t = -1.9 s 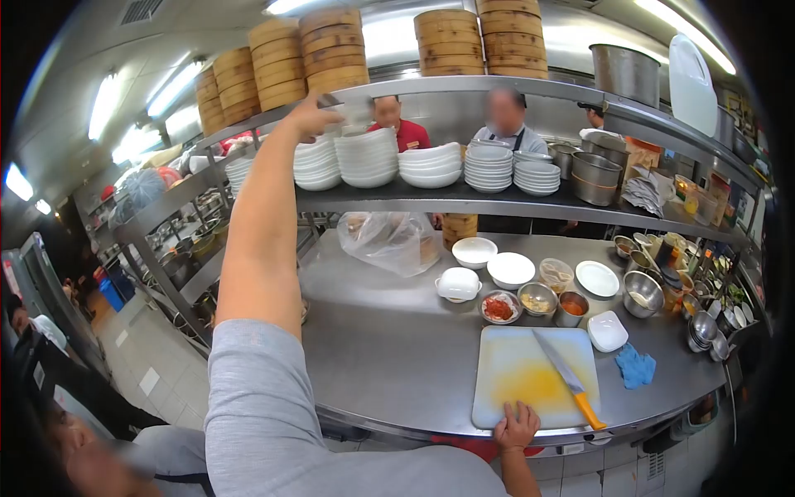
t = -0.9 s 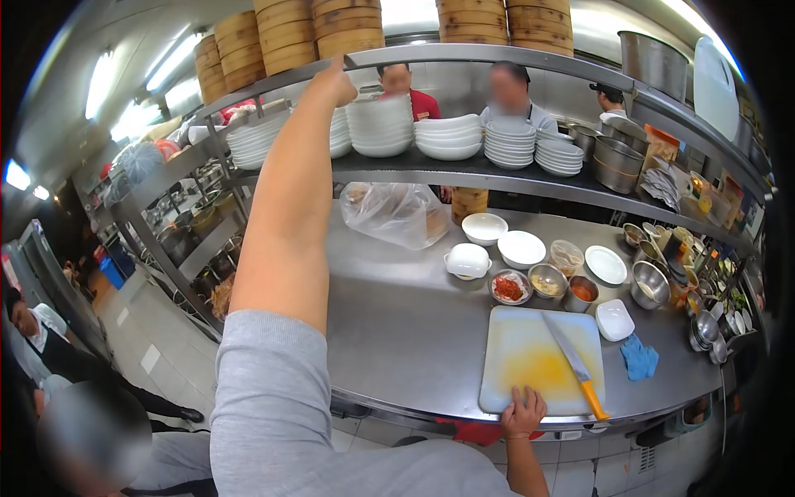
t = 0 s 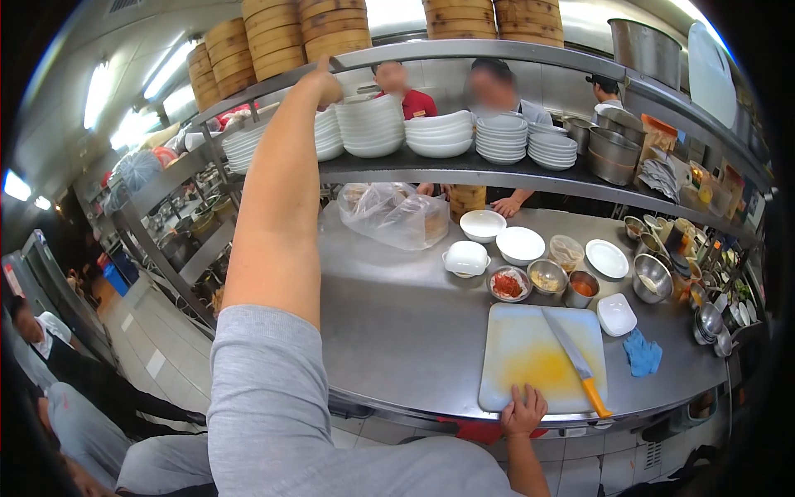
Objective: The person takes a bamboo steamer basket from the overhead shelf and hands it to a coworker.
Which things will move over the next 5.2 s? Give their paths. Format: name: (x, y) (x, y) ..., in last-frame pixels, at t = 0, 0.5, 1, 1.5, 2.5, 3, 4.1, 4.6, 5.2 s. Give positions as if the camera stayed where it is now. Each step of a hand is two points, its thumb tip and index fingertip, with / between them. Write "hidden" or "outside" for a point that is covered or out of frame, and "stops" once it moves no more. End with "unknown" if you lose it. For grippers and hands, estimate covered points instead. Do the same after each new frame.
round bamboo steamer basket: hidden hidden hidden hidden hidden hidden hidden outside (273, 19)
left hand: (338, 95)/(322, 53) (339, 96)/(321, 54) (352, 82)/(326, 41) (382, 93)/(376, 73) (417, 413)/(417, 373) (397, 406)/(405, 370) (400, 405)/(409, 370) (403, 406)/(408, 370) (411, 405)/(408, 369)
right hand: (511, 402)/(515, 385) (512, 402)/(516, 385) (512, 403)/(516, 386) (515, 403)/(520, 386) (605, 393)/(614, 381) (515, 395)/(514, 381) stops

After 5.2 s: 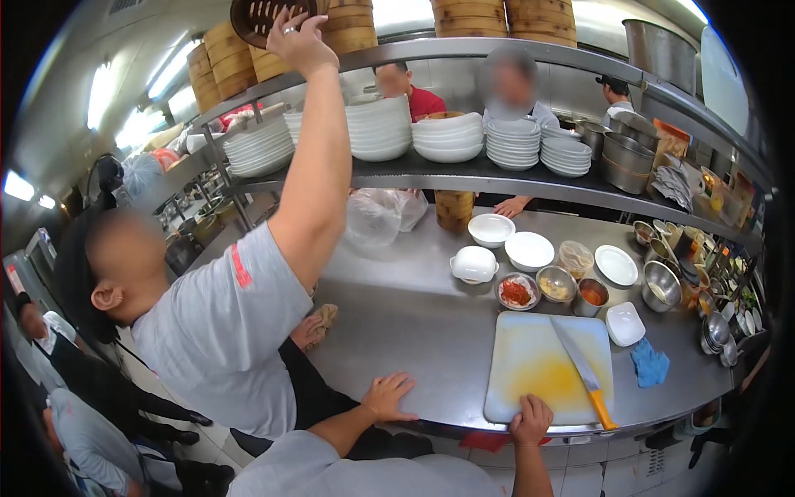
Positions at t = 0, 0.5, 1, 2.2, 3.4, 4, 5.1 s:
round bamboo steamer basket: (273, 17) (354, 74) (340, 75) hidden hidden hidden hidden

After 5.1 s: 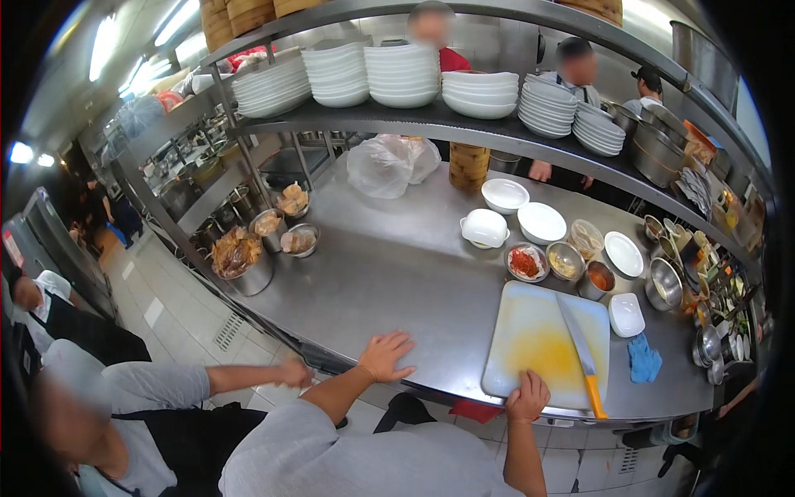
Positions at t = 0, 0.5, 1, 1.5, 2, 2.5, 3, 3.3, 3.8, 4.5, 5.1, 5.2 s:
left hand: (412, 366)/(412, 340) (412, 365)/(413, 341) (412, 366)/(413, 341) (414, 365)/(414, 342) (414, 366)/(415, 342) (412, 366)/(413, 342) (412, 365)/(413, 342) (414, 365)/(414, 342) (416, 367)/(415, 343) (419, 366)/(417, 341) (450, 378)/(454, 360) (451, 377)/(454, 359)
right hand: (520, 386)/(524, 370) (520, 385)/(524, 370) (520, 386)/(525, 370) (475, 419)/(491, 399) (499, 463)/(510, 429) (499, 464)/(503, 430) (496, 406)/(508, 384) (520, 390)/(531, 374) stops

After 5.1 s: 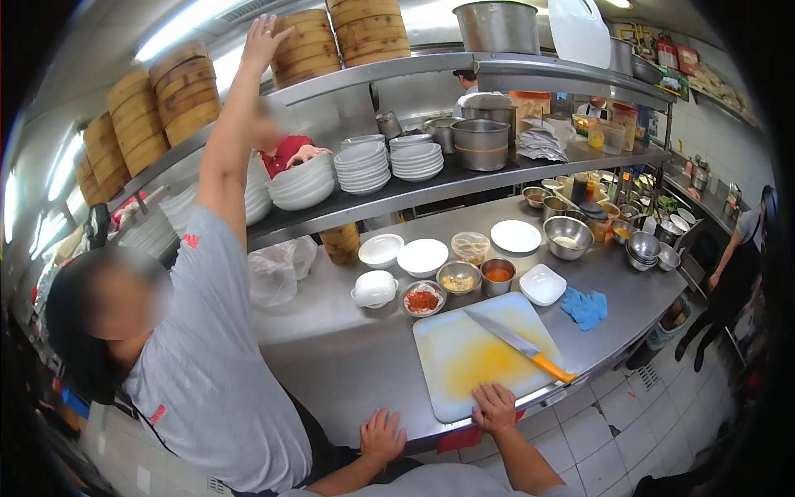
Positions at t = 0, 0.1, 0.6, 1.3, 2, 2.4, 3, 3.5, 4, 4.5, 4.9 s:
round bamboo steamer basket: (178, 57) (178, 57) (178, 57) (177, 62) (207, 44) (213, 45) hidden hidden hidden hidden hidden
left hand: (404, 428)/(398, 411) (404, 426)/(398, 410) (407, 422)/(398, 408) (405, 425)/(394, 409) (398, 407)/(377, 403) stops
right hand: (475, 404)/(475, 390) (475, 404)/(475, 390) (475, 405)/(475, 390) (513, 474)/(518, 454) (561, 398)/(565, 384) (594, 326)/(596, 323) (596, 324)/(601, 317) stops

